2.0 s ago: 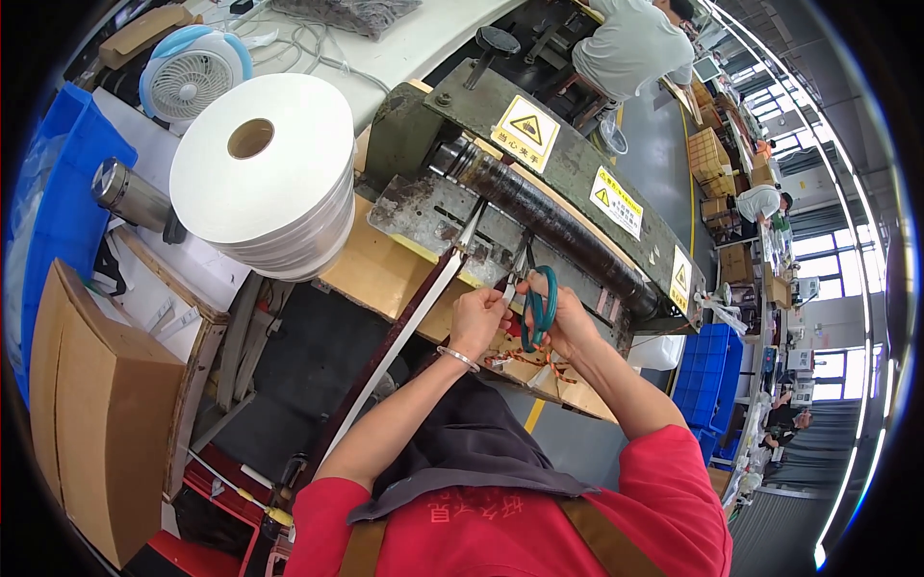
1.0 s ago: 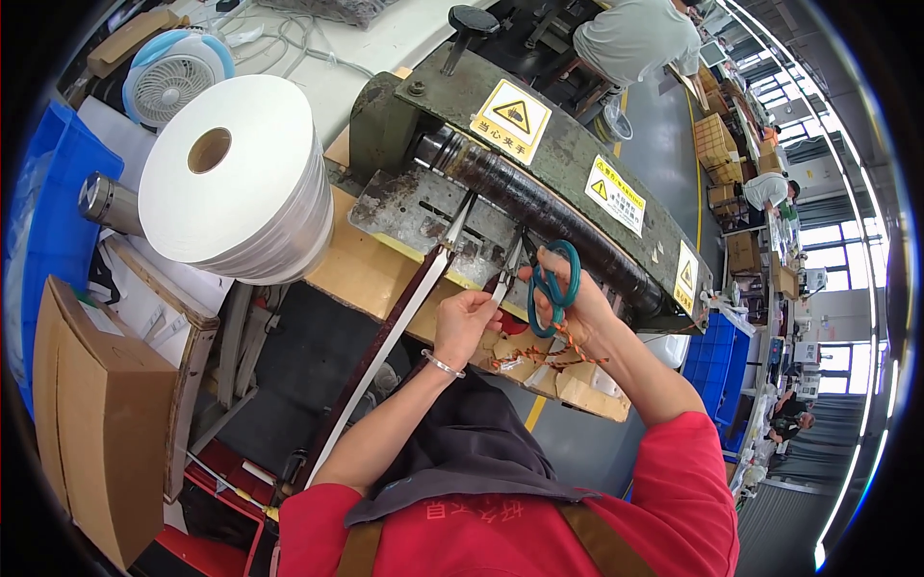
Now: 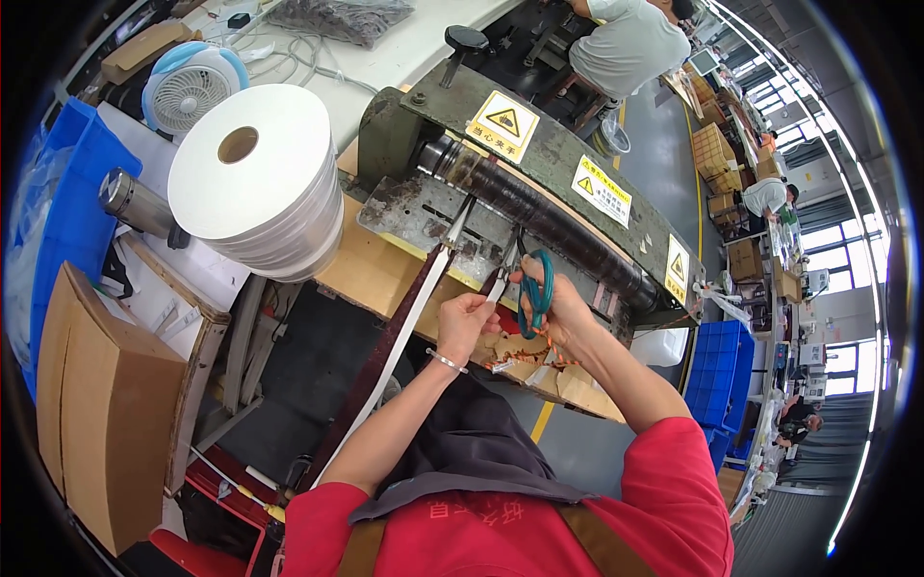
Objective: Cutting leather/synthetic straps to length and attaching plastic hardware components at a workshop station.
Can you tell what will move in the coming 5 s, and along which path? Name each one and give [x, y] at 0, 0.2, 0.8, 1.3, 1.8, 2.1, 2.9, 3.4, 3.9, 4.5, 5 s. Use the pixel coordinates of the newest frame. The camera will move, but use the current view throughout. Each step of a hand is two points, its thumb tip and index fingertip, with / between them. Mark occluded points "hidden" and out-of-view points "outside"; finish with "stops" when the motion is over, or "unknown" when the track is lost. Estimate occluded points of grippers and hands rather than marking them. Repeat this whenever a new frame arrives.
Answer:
teal-handled scissors: [533, 286] [535, 278] [599, 412] [611, 378] stops
maroon strap with white tape: [495, 288] [494, 291] [459, 340] [459, 340] [459, 340] [459, 340] [459, 340] [439, 369] [446, 369] [448, 375] [449, 381]
maroon strap with white tape: [396, 329] [396, 329] [416, 294] [400, 323] [412, 307] [403, 314] [383, 347] [376, 363] [376, 363] [367, 379] [393, 407]
translucent white tape backing strips: hidden hidden hidden [413, 375] [413, 375] [413, 375] [413, 375] [412, 416] [391, 419] [381, 435] [317, 569]
left hand: [493, 303]/[494, 305] [488, 309]/[489, 310] [417, 312]/[410, 297] [399, 312]/[395, 299] [399, 315]/[389, 304] [385, 329]/[382, 328] [358, 386]/[369, 401] [412, 411]/[401, 405] [401, 423]/[411, 401] [368, 432]/[363, 444] [283, 575]/[298, 576]
right hand: [530, 254]/[517, 278] [526, 256]/[515, 276] [607, 398]/[606, 406] [607, 379]/[610, 375] [612, 381]/[617, 374] [552, 365]/[554, 362] [478, 399]/[479, 393] [447, 407]/[442, 393] [437, 392]/[427, 400] [439, 404]/[431, 412] [431, 448]/[434, 416]

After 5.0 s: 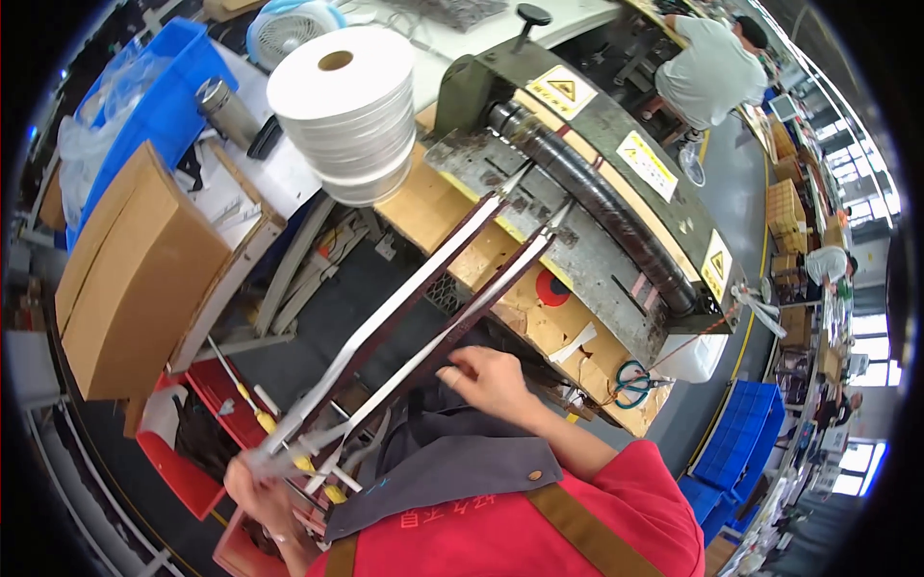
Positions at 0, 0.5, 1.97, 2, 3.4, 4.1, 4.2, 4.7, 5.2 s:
maroon strap with white tape: [469, 317] [469, 317] [455, 396] [453, 398] [433, 359] [513, 350] [527, 361] [496, 345] [509, 339]
maroon strap with white tape: [397, 300] [397, 300] [419, 416] [419, 418] [410, 332] [476, 332] [489, 342] [454, 320] [451, 307]
translucent white tape backing strips: [274, 459] [272, 500] [394, 465] [394, 464] [374, 457] [423, 492] [437, 503] [389, 467] [382, 500]
left hand: [241, 461]/[256, 471] [231, 509]/[245, 509] [411, 466]/[405, 461] [407, 465]/[402, 461] [361, 406]/[361, 422] [422, 477]/[410, 490] [436, 481]/[419, 492] [382, 450]/[362, 438] [352, 504]/[355, 486]
right hand: [439, 387]/[452, 359] [318, 471]/[303, 462] [395, 449]/[385, 461] [395, 446]/[389, 461] [495, 395]/[486, 391] [450, 510]/[389, 442] [440, 512]/[372, 444] [399, 448]/[364, 433] [396, 471]/[354, 440]

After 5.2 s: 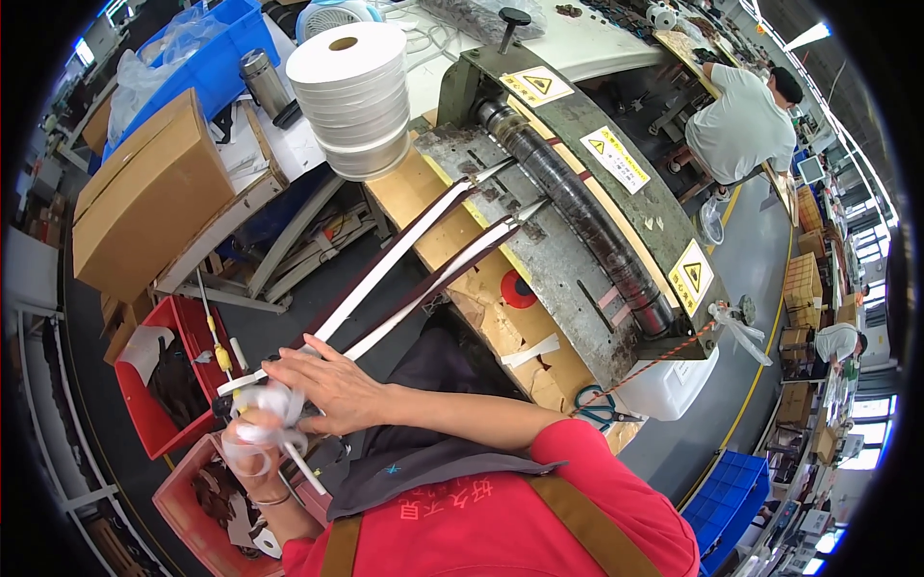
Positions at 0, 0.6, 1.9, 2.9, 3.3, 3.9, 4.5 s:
maroon strap with white tape: [426, 293] [410, 303] [396, 319] stops
maroon strap with white tape: [387, 261] [396, 272] [375, 286] stops
translucent white tape backing strips: [267, 420] [276, 402] [348, 441] [296, 433] [343, 404] [293, 436] [307, 385]
left hand: [248, 425]/[258, 412] [276, 419]/[270, 397] [318, 384]/[336, 387] [276, 417]/[284, 435] [322, 377]/[367, 372] [254, 395]/[268, 423] [274, 369]/[283, 371]
right hand: [308, 419]/[273, 369] [320, 405]/[295, 376] [352, 442]/[329, 434] [322, 384]/[316, 379] [326, 457]/[335, 442] [346, 389]/[319, 350] [345, 408]/[330, 403]

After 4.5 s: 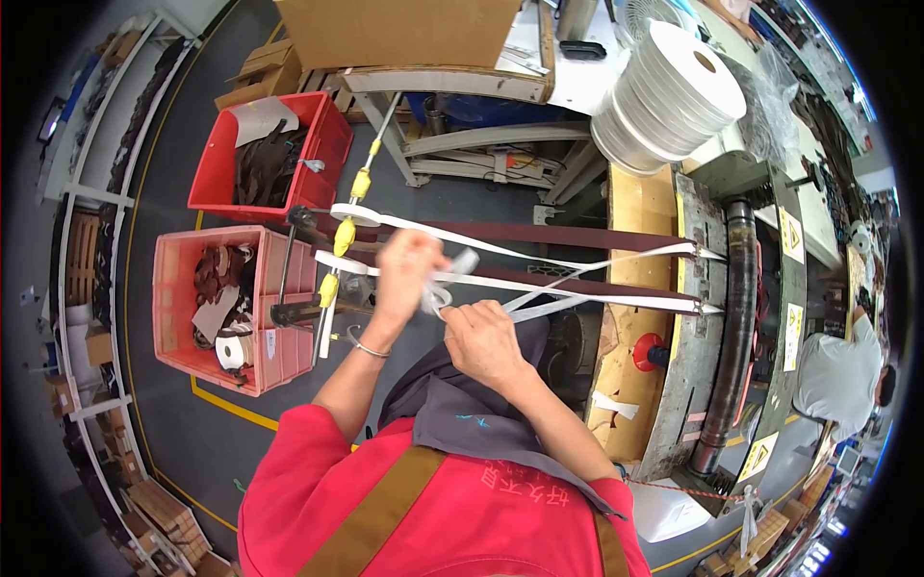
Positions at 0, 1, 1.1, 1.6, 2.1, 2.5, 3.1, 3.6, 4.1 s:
translucent white tape backing strips: [445, 280] [438, 349] [431, 347] [427, 286] [352, 279] [422, 351] [420, 320] [421, 249] [404, 253]
left hand: [428, 242]/[432, 249] [465, 323]/[464, 340] [449, 323]/[454, 337] [442, 256]/[444, 269] [317, 233]/[339, 232] [449, 324]/[449, 340] [440, 292]/[433, 317] [423, 228]/[431, 242] [378, 205]/[410, 213]
right hand: [458, 327]/[452, 313] [486, 309]/[472, 284] [485, 308]/[471, 279] [472, 316]/[452, 292] [470, 310]/[454, 284] [474, 311]/[458, 293] [467, 310]/[452, 296] [454, 311]/[449, 297] [468, 289]/[466, 262]

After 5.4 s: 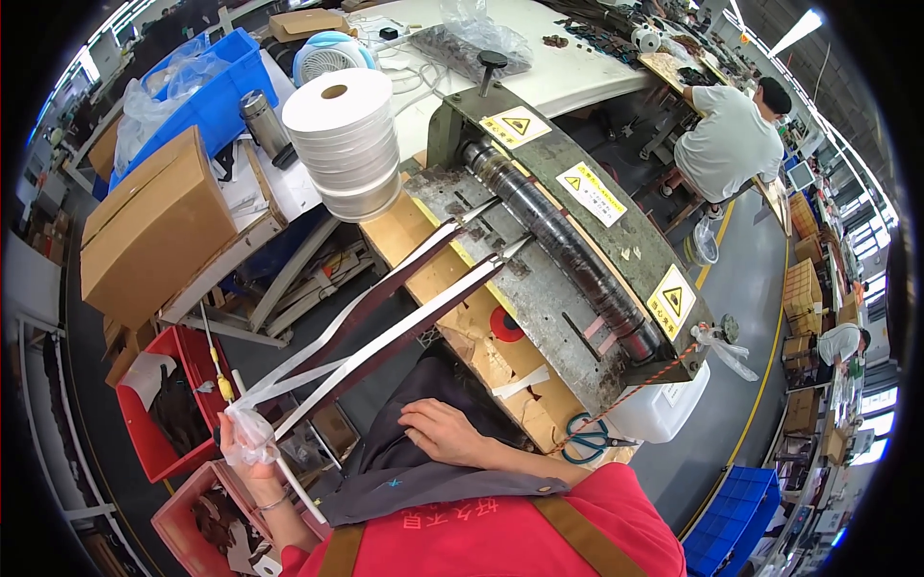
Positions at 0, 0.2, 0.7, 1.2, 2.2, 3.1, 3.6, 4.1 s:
translucent white tape backing strips: [250, 434] [240, 436] [234, 438] [243, 447] [225, 449] [279, 455] [290, 450] [281, 427]
left hand: [217, 410]/[228, 421] [206, 414]/[217, 426] [201, 417]/[210, 420] [209, 426]/[219, 432] [200, 433]/[220, 423] [247, 443]/[271, 446] [288, 442]/[300, 453] [271, 407]/[277, 419]
right hand: [411, 433]/[406, 421] [414, 430]/[409, 417] [412, 437]/[406, 426] [353, 435]/[332, 403] [315, 424]/[303, 415] [310, 403]/[296, 396] [305, 410]/[291, 403] [303, 417]/[295, 411]

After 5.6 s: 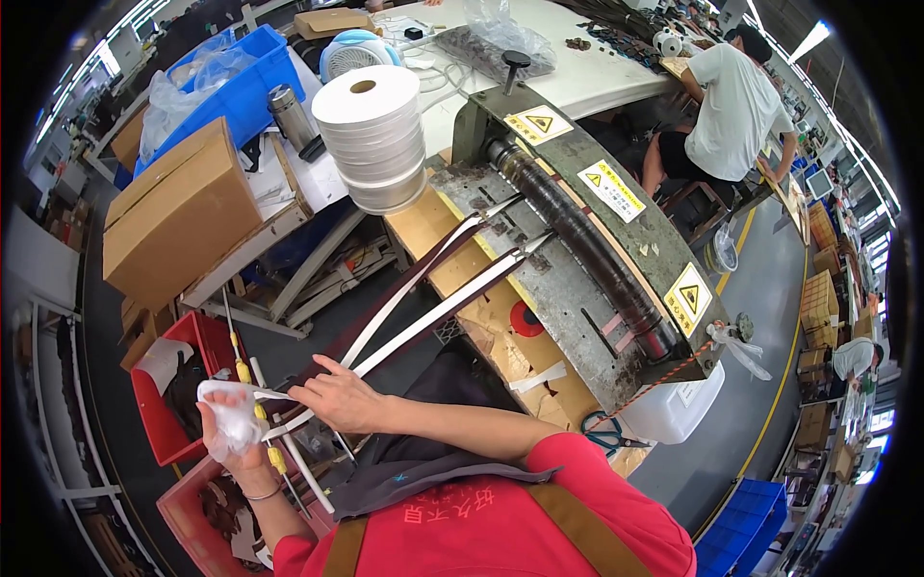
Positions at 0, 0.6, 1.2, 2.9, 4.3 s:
translucent white tape backing strips: [232, 418] [272, 424] [224, 412] [256, 399] [293, 423]
left hand: [196, 405]/[214, 392] [269, 406]/[274, 413] [210, 399]/[225, 390] [252, 390]/[259, 386] [281, 391]/[286, 402]
right hand: [314, 404]/[298, 395] [315, 404]/[294, 393] [310, 414]/[296, 405] [315, 417]/[306, 412] [311, 410]/[291, 395]

